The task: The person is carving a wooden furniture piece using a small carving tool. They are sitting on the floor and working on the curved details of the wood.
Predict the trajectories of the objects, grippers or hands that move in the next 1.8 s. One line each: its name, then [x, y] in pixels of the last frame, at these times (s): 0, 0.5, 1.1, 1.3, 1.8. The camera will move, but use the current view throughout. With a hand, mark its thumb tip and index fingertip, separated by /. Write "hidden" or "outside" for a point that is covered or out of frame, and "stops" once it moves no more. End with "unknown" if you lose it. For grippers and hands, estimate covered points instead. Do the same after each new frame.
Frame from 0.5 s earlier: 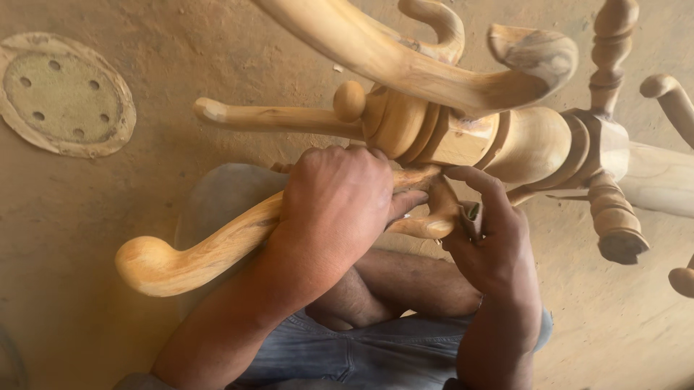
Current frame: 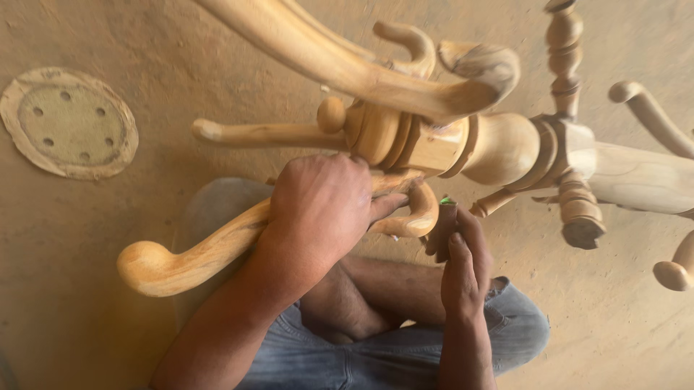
wooden coat stand with curved hooks: [499, 149] [508, 137] [534, 132] [547, 140] [521, 132]
small folded sandpaper piece: [445, 219] [438, 134] [455, 118] [484, 118] [457, 153]
left hand: [405, 204]/[344, 199] [372, 188]/[348, 193] [385, 181]/[378, 191] [405, 181]/[383, 184] [417, 175]/[388, 159]
right hand: [458, 217]/[455, 184] [470, 150]/[464, 146] [488, 118]/[477, 116] [501, 111]/[487, 111] [488, 175]/[486, 165]

